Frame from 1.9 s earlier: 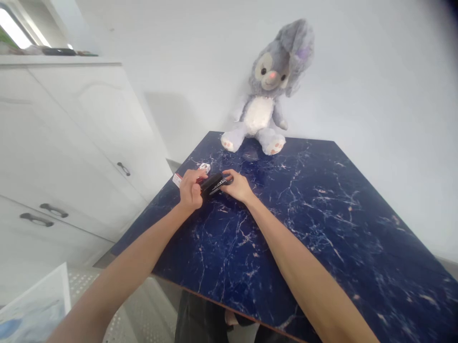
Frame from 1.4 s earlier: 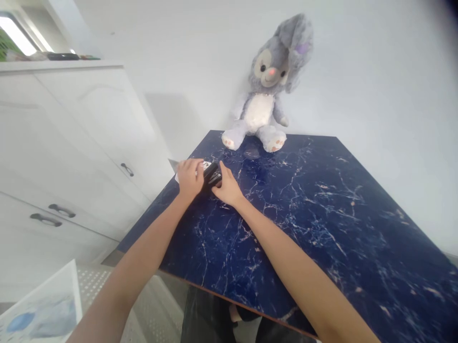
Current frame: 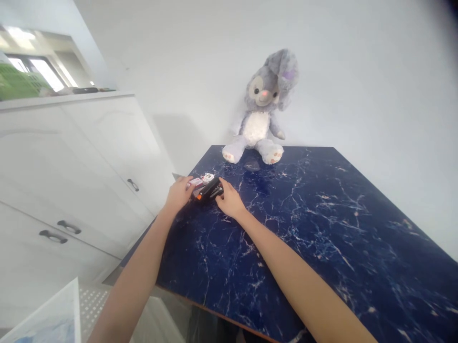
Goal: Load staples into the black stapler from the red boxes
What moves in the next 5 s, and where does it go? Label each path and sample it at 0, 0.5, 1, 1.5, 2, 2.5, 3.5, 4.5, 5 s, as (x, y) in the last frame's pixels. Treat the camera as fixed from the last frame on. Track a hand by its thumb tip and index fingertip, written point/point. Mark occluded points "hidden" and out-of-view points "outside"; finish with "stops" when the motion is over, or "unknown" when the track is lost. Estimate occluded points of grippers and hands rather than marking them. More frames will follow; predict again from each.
black stapler with orange button: (209, 190) (214, 188) (208, 190) (213, 189) (213, 189) (215, 188) (215, 185) (215, 184) (243, 212)
red and white staple box: hidden hidden hidden (188, 186) (207, 209) (206, 208) (205, 212) (223, 237) (223, 237)
red and white staple box: hidden hidden (217, 208) (223, 201) hidden hidden (225, 191) (222, 194) (269, 247)
red and white staple box: (195, 182) (196, 185) (197, 188) (198, 191) hidden hidden hidden hidden hidden
left hand: (193, 184)/(194, 179) (206, 183)/(209, 180) (197, 182)/(197, 175) (188, 183)/(193, 178) (214, 196)/(218, 196) (204, 185)/(209, 183) (210, 188)/(210, 190) (215, 193)/(219, 177) (242, 217)/(252, 205)
right hand: (220, 197)/(219, 179) (225, 188)/(223, 178) (220, 194)/(213, 193) (230, 183)/(225, 188) (224, 187)/(222, 188) (220, 195)/(219, 194) (202, 213)/(203, 205) (229, 186)/(228, 185) (259, 200)/(252, 201)

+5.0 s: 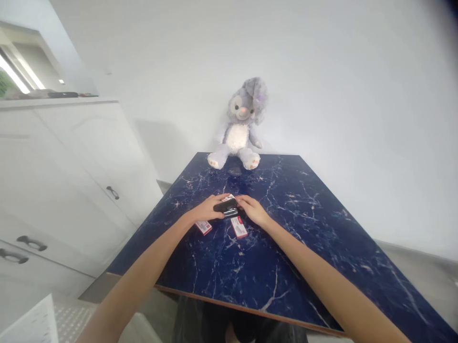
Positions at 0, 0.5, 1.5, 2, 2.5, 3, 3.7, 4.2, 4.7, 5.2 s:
black stapler with orange button: (226, 208) (245, 216) (251, 210) (250, 211) (249, 211) (251, 212) (252, 210) (250, 211) (249, 215) (249, 210)
small white printed box: (228, 197) (245, 204) (236, 193) stops
left hand: (226, 215)/(234, 204) (244, 223)/(246, 216) (232, 207)/(234, 207) (231, 206)/(231, 193) (233, 205)/(235, 196) (236, 214)/(235, 210) (240, 216)/(235, 209) (238, 214)/(233, 208) (237, 217)/(233, 211) (235, 214)/(231, 207)
right hand: (240, 200)/(235, 201) (249, 225)/(254, 225) (259, 219)/(261, 217) (259, 219)/(263, 218) (260, 218)/(263, 217) (257, 222)/(264, 219) (262, 219)/(269, 217) (257, 220)/(264, 222) (259, 224)/(270, 230) (273, 221)/(285, 225)

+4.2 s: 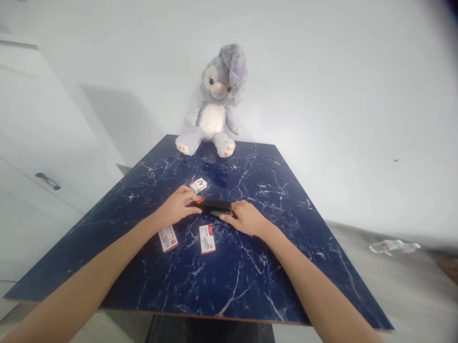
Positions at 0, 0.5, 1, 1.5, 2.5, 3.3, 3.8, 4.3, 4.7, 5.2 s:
red and white staple box: (168, 238) (168, 238) (168, 238) (168, 238) (175, 240) (184, 239) (193, 235) (200, 224) (188, 244) (188, 244)
red and white staple box: (207, 238) (207, 238) (207, 238) (207, 238) (207, 238) (210, 237) (210, 238) (211, 240) (211, 241) (216, 247)
red and white staple box: hidden hidden (186, 201) (185, 201) (189, 199) (192, 200) (190, 202) (192, 198) (190, 200) (207, 230)
left hand: (200, 211)/(196, 204) (199, 215)/(196, 207) (198, 211)/(195, 203) (186, 207)/(191, 190) (189, 208)/(194, 196) (190, 201)/(193, 198) (189, 197)/(194, 196) (189, 201)/(196, 202) (190, 206)/(194, 196) (205, 217)/(206, 219)
right hand: (220, 217)/(229, 219) (223, 222)/(234, 227) (238, 217)/(250, 221) (238, 217)/(251, 225) (178, 253)/(169, 253) (210, 248)/(206, 232) (202, 244)/(200, 239) (211, 237)/(208, 224) (211, 246)/(204, 235) (212, 238)/(206, 216)

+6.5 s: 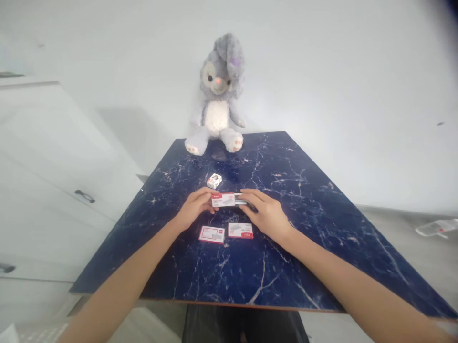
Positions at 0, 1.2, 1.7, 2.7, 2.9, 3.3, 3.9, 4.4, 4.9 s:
red and white staple box: (225, 200) (222, 193) (222, 202) (220, 213) stops
left hand: (214, 194)/(217, 194) (215, 197)/(214, 192) (223, 206)/(222, 198) (219, 203)/(212, 207) (213, 196)/(211, 196) (215, 201)/(218, 191) (215, 209)/(218, 192) (211, 210)/(216, 198) (209, 199)/(210, 186)
right hand: (243, 202)/(237, 197) (248, 197)/(241, 192) (239, 210)/(231, 201) (251, 196)/(249, 192) (253, 199)/(249, 194) (252, 201)/(253, 201) (264, 192)/(258, 190) (262, 196)/(256, 185) (251, 200)/(249, 180)

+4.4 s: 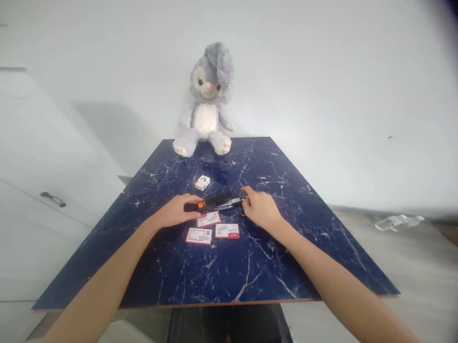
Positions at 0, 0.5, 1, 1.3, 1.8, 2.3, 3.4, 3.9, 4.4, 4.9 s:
black stapler with orange button: (216, 202) (211, 196) (211, 200) (212, 201) (212, 203) (223, 197) (227, 203) stops
red and white staple box: (199, 236) (199, 236) (199, 236) (199, 236) (199, 236) (199, 236) (199, 236) (192, 218) (197, 219) (207, 213)
left hand: (199, 214)/(204, 202) (197, 204)/(198, 190) (198, 207)/(202, 196) (201, 208)/(204, 198) (203, 208)/(206, 198) (210, 213)/(214, 195) (216, 219)/(220, 209) (204, 227)/(208, 211) (201, 231)/(209, 214) (213, 224)/(214, 205)
right hand: (248, 200)/(243, 190) (238, 204)/(236, 185) (230, 209)/(239, 181) (224, 217)/(238, 182) (221, 227)/(225, 191) (230, 202)/(233, 180) (226, 218)/(229, 184) stops

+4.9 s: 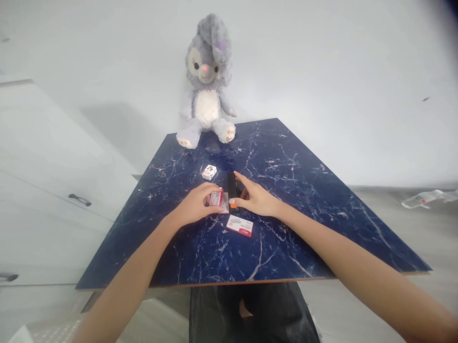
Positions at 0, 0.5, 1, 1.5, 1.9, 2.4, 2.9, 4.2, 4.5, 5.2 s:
black stapler with orange button: (233, 190) (233, 190) (233, 189) (234, 189) (233, 190) (234, 188) (234, 189) (234, 191) (234, 190) (251, 178)
red and white staple box: (215, 199) (223, 200) (224, 203) (227, 202) (228, 206) (228, 206) (228, 206) (228, 206) (228, 206) (260, 196)
red and white staple box: (240, 226) (240, 226) (240, 226) (240, 226) (253, 241) (222, 197) (224, 199) (223, 200) (223, 200) (243, 186)
red and white staple box: (224, 204) (224, 204) (224, 204) (224, 204) (224, 204) (224, 204) (224, 204) (224, 204) (224, 204) (245, 199)
small white printed box: (209, 171) (209, 171) (209, 171) (209, 171) (209, 171) (209, 171) (209, 171) (217, 180) (222, 184) (242, 172)
left hand: (223, 210)/(222, 192) (225, 213)/(224, 184) (226, 217)/(230, 190) (227, 212)/(229, 200) (256, 254)/(252, 233) (224, 206)/(229, 193) (228, 216)/(221, 176) (210, 178)/(220, 177) (216, 185)/(221, 173) (243, 202)/(236, 164)
right hand: (232, 202)/(234, 171) (233, 202)/(235, 171) (233, 202)/(235, 171) (233, 201)/(237, 168) (233, 201)/(239, 166) (233, 201)/(234, 170) (233, 200)/(232, 173) (234, 201)/(232, 174) (234, 201)/(233, 174) (255, 169)/(255, 160)

